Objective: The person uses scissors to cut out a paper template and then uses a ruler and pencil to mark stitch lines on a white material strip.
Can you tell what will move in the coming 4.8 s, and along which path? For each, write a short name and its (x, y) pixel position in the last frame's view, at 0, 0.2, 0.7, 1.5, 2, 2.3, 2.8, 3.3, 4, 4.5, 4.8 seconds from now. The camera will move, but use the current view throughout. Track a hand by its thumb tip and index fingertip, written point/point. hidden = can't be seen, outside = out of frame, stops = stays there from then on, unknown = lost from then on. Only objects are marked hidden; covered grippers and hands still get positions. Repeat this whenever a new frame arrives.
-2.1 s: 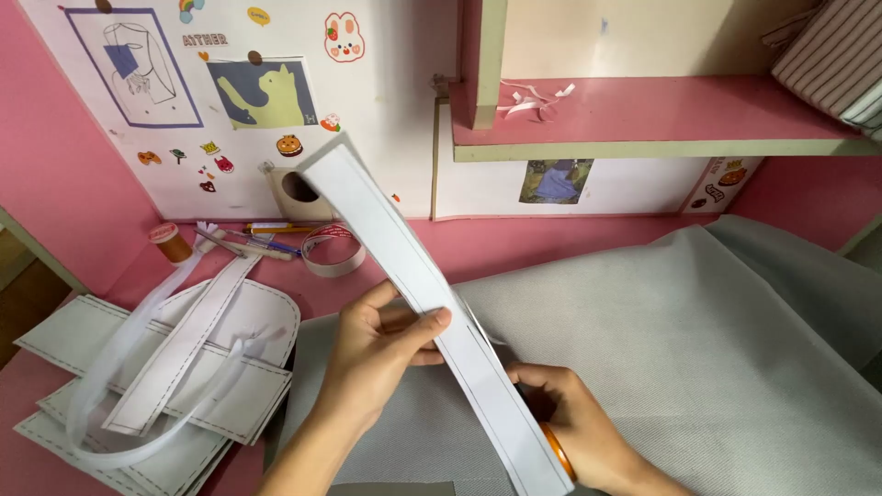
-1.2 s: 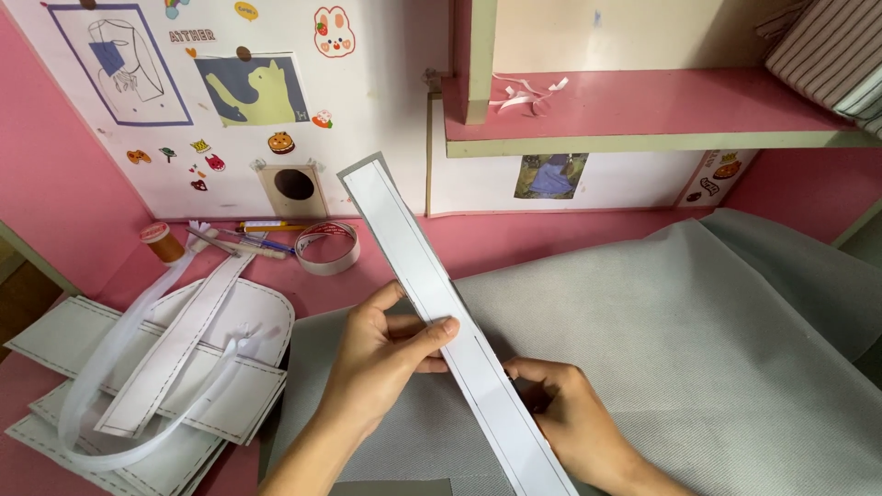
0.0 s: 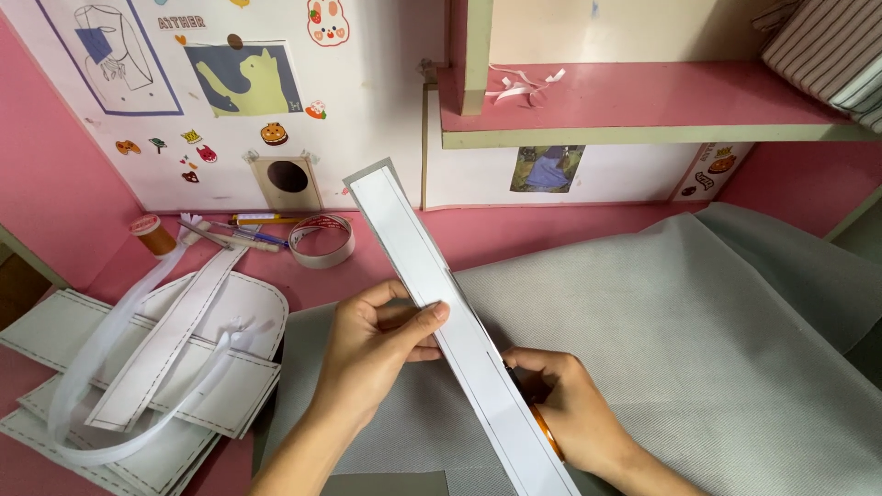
white paper template strip on grey fabric: (473, 355) (472, 364) (473, 362) (479, 368) (469, 370) (471, 372) (476, 378) (478, 380) (491, 392) (489, 397) (483, 402)

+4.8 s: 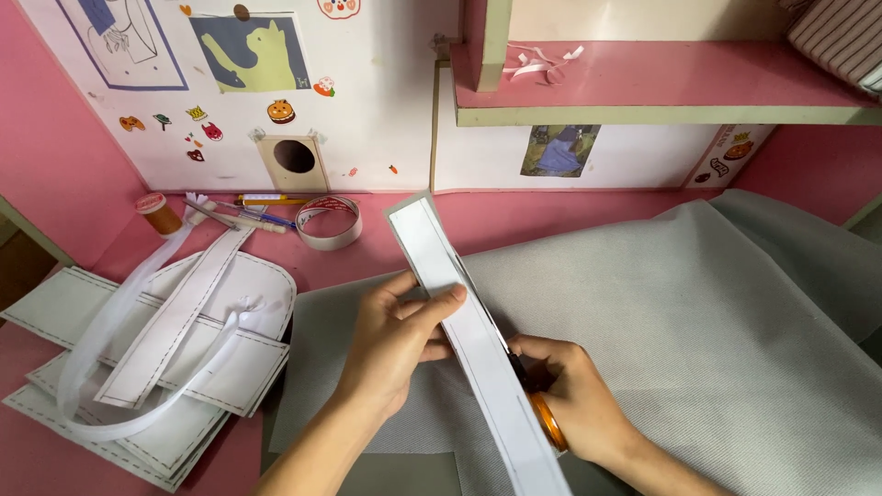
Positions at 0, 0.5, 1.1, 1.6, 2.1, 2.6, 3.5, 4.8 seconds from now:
white paper template strip on grey fabric: (496, 386) (505, 389) (506, 393) (514, 398) (514, 400) (513, 403) (516, 412) (525, 422)
left hand: (465, 291)/(464, 285) (473, 302)/(469, 295) (470, 300)/(467, 293) (478, 304)/(473, 296) (483, 309)/(479, 304) (481, 309)/(479, 302) (476, 300)/(478, 296) (462, 290)/(468, 293)

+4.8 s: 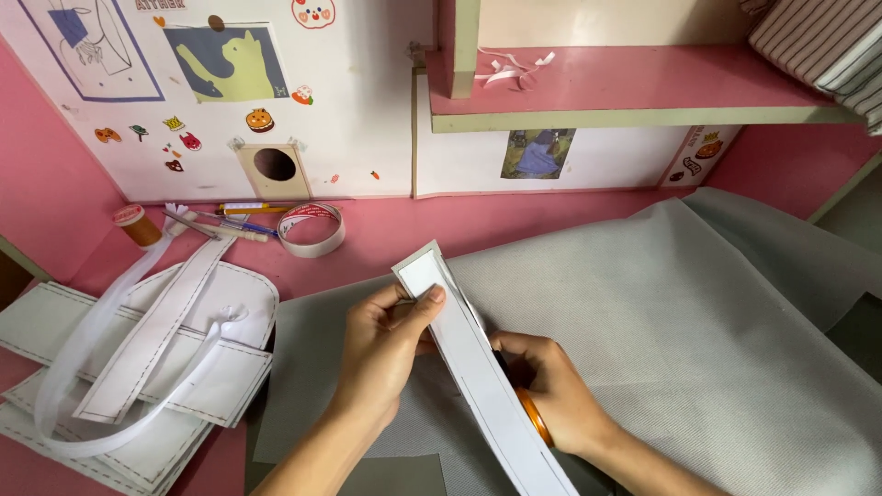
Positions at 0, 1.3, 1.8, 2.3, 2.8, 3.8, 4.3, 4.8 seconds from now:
white paper template strip on grey fabric: (503, 420) (491, 425) (492, 429) (495, 434) (501, 439) (496, 438) (496, 438) (399, 416)
left hand: (439, 293)/(446, 295) (440, 290)/(448, 295) (452, 298)/(460, 307) (441, 295)/(449, 305) (461, 304)/(425, 349) (456, 300)/(414, 348) (454, 296)/(461, 319) (448, 304)/(447, 297)
right hand: (477, 391)/(469, 379) (474, 394)/(469, 387) (480, 393)/(467, 383) (482, 396)/(467, 385) (475, 397)/(476, 389) (483, 397)/(465, 377) (490, 397)/(471, 379) (467, 369)/(483, 378)

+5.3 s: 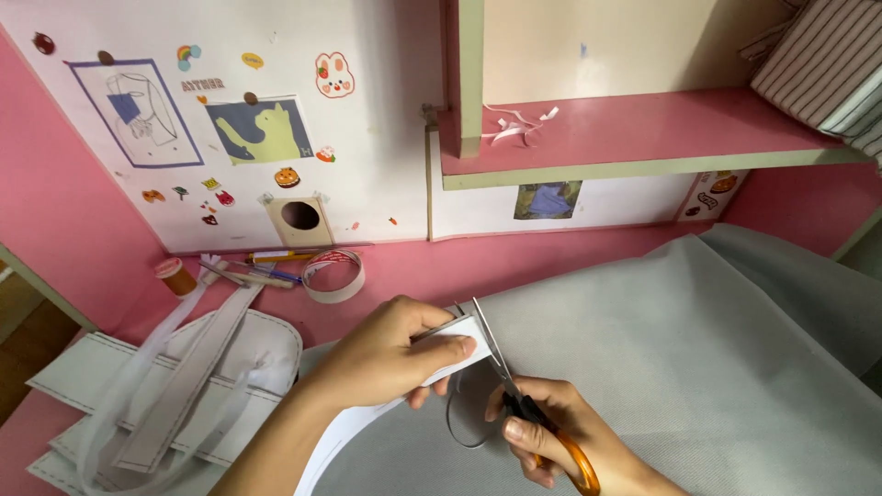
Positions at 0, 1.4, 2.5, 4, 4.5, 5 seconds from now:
white paper template strip on grey fabric: (351, 417) (365, 423) (362, 428) (430, 351) (410, 304) (430, 335)
orange-handled scissors: (514, 394) (508, 398) (506, 406) (656, 304) (634, 338) (645, 340)
left hand: (473, 346)/(433, 366) (482, 355)/(454, 384) (473, 361)/(450, 387) (361, 375)/(358, 392) (352, 305)/(346, 245) (435, 331)/(455, 302)
right hand: (502, 425)/(495, 426) (485, 434)/(486, 422) (474, 439)/(487, 434) (591, 320)/(633, 323) (568, 335)/(609, 349) (573, 332)/(618, 355)

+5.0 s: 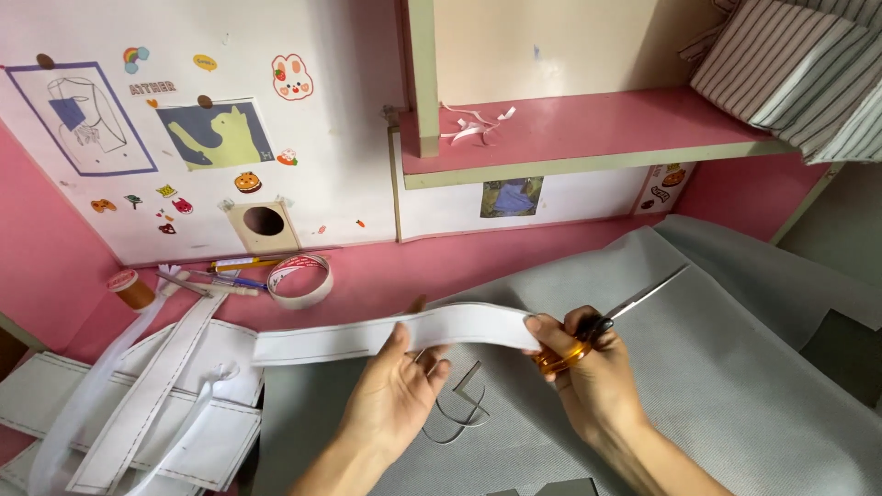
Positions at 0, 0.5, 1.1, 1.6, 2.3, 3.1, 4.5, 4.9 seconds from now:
white paper template strip on grey fabric: (395, 333) (340, 378) (330, 387) (325, 388) (323, 387) (377, 257) (401, 281) (401, 279)
orange-handled scissors: (599, 325) (524, 343) (480, 394) (480, 394) (480, 391) (484, 387) (484, 393) (484, 394)
left hand: (400, 329)/(421, 300) (457, 347)/(451, 320) (443, 337)/(440, 335) (444, 338)/(438, 333) (438, 336)/(437, 332) (422, 321)/(427, 324) (440, 339)/(432, 313) (440, 340)/(433, 314)
right hand: (533, 322)/(576, 341) (493, 361)/(519, 334) (452, 422)/(457, 413) (449, 418)/(454, 407) (446, 418)/(469, 417) (460, 410)/(457, 404) (460, 416)/(456, 412) (456, 417)/(461, 416)

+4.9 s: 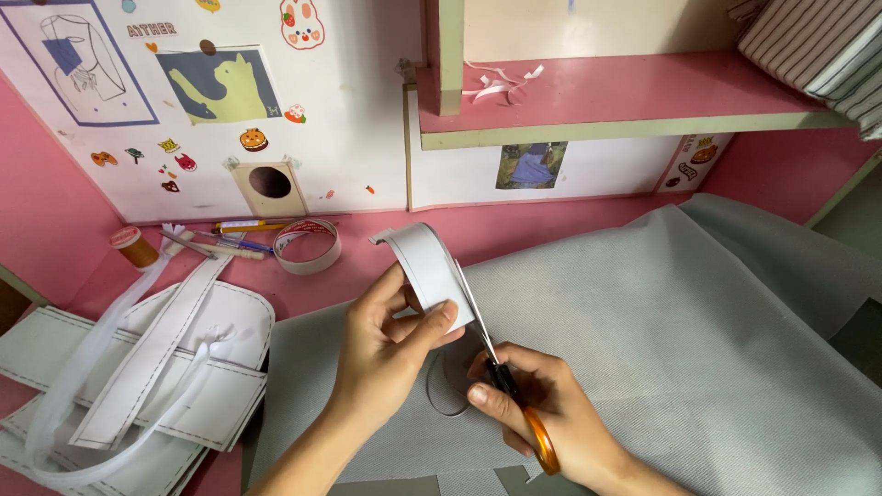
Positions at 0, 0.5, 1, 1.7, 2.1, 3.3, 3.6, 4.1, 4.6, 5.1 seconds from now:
white paper template strip on grey fabric: (416, 244) (414, 243) (414, 242) (409, 240) (386, 221) (388, 171) (397, 180) (398, 179) (399, 192) (409, 182)
left hand: (455, 309)/(448, 282) (452, 308)/(446, 277) (451, 308)/(447, 282) (450, 306)/(441, 271) (417, 279)/(387, 225) (444, 308)/(396, 218) (454, 316)/(403, 222) (454, 318)/(403, 222) (441, 300)/(406, 226) (448, 306)/(404, 225)
right hand: (468, 390)/(472, 389) (470, 393)/(473, 390) (467, 393)/(474, 390) (461, 395)/(486, 396) (466, 390)/(486, 392) (476, 381)/(484, 388) (478, 380)/(478, 384) (480, 382)/(479, 383) (480, 378)/(478, 380) (482, 385)/(496, 387)

